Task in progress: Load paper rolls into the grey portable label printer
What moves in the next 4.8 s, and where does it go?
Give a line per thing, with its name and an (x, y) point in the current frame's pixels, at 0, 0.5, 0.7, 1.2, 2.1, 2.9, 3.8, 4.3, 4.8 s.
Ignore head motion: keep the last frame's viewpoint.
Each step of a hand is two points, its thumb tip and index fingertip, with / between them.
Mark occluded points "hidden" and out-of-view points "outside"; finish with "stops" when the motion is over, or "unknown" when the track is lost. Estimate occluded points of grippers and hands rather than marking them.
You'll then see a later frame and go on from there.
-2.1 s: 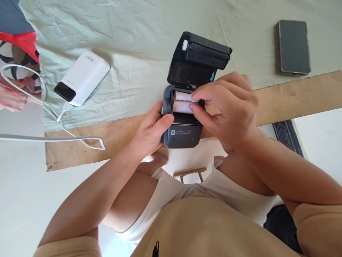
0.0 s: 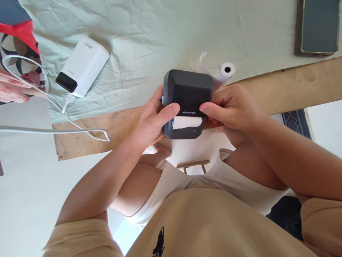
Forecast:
grey portable label printer: (188, 104) (185, 100) (185, 100) (190, 100) (187, 94) (188, 93) (187, 93) (186, 97) (187, 98)
thin white paper roll with wide black core: hidden hidden hidden (191, 103) (297, 27) (260, 48) stops
thick white paper roll with narrow core: (223, 75) (223, 75) (223, 75) (223, 75) (223, 75) (223, 75) (225, 82) (237, 72) (190, 91)
left hand: (178, 99)/(181, 90) (153, 80)/(181, 92) (152, 82)/(178, 95) (176, 91)/(184, 86) (168, 85)/(183, 85) (171, 85)/(182, 86) (167, 87)/(181, 88) (175, 91)/(180, 91) unknown
right hand: (193, 108)/(217, 119) (197, 109)/(212, 118) (193, 119)/(212, 119) (243, 73)/(221, 107) (285, 32)/(275, 36) (227, 84)/(232, 52) (215, 92)/(214, 67) (220, 89)/(229, 54) (199, 93)/(194, 96)

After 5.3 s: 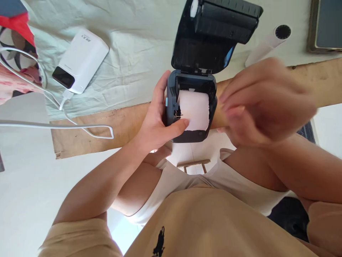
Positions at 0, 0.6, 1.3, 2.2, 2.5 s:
grey portable label printer: (192, 96) (193, 105) (192, 105) (196, 105) (195, 105)
left hand: (186, 128)/(173, 71) (187, 130)/(175, 72) (188, 109)/(183, 86) (185, 114)/(184, 84) (189, 118)/(185, 85)
right hand: (220, 112)/(222, 112) (219, 98)/(212, 69) (194, 113)/(194, 79) (212, 114)/(210, 120) (207, 119)/(222, 118)

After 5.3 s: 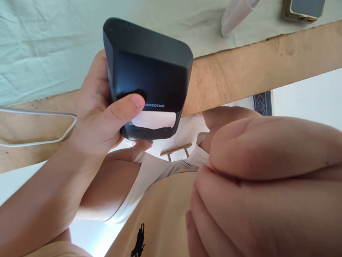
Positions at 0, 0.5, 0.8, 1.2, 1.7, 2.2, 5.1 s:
grey portable label printer: hidden (149, 80) (141, 79) (142, 77) (143, 76) (145, 66) (149, 75)
thin white paper roll with wide black core: (238, 14) (238, 14) (238, 14) (238, 14) (238, 14) hidden (155, 73)
thick white paper roll with narrow core: hidden hidden hidden hidden hidden (150, 73) (200, 11)

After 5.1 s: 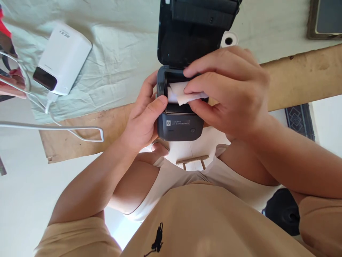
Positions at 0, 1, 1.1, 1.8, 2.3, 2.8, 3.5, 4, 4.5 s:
right hand: (197, 90)/(190, 95) (224, 75)/(232, 94) (203, 90)/(233, 108) (181, 99)/(219, 109) (187, 102)/(218, 118) (188, 97)/(212, 116) (192, 123)/(191, 130) (192, 126)/(196, 131) (192, 146)/(198, 137)

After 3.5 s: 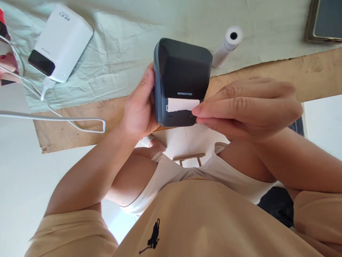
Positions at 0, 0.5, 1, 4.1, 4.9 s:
right hand: (195, 112)/(194, 118) (195, 116)/(200, 120) (195, 133)/(201, 125) (192, 135)/(198, 129) (216, 91)/(217, 94)

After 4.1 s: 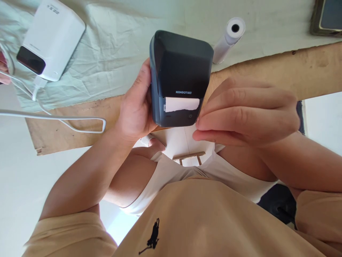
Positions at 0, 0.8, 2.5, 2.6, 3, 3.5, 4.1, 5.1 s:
thin white paper roll with wide black core: hidden hidden (186, 79) (187, 80) (189, 91) outside (276, 5) (268, 7)
thick white paper roll with narrow core: (229, 39) (229, 39) (229, 39) (229, 39) (229, 39) (229, 39) (229, 39) (230, 50)
right hand: (192, 136)/(197, 129) (217, 89)/(218, 92) (208, 67)/(213, 66) (205, 73)/(206, 71) (194, 95)/(191, 76) (233, 44)/(234, 31) (249, 19)/outside (220, 73)/(219, 57)

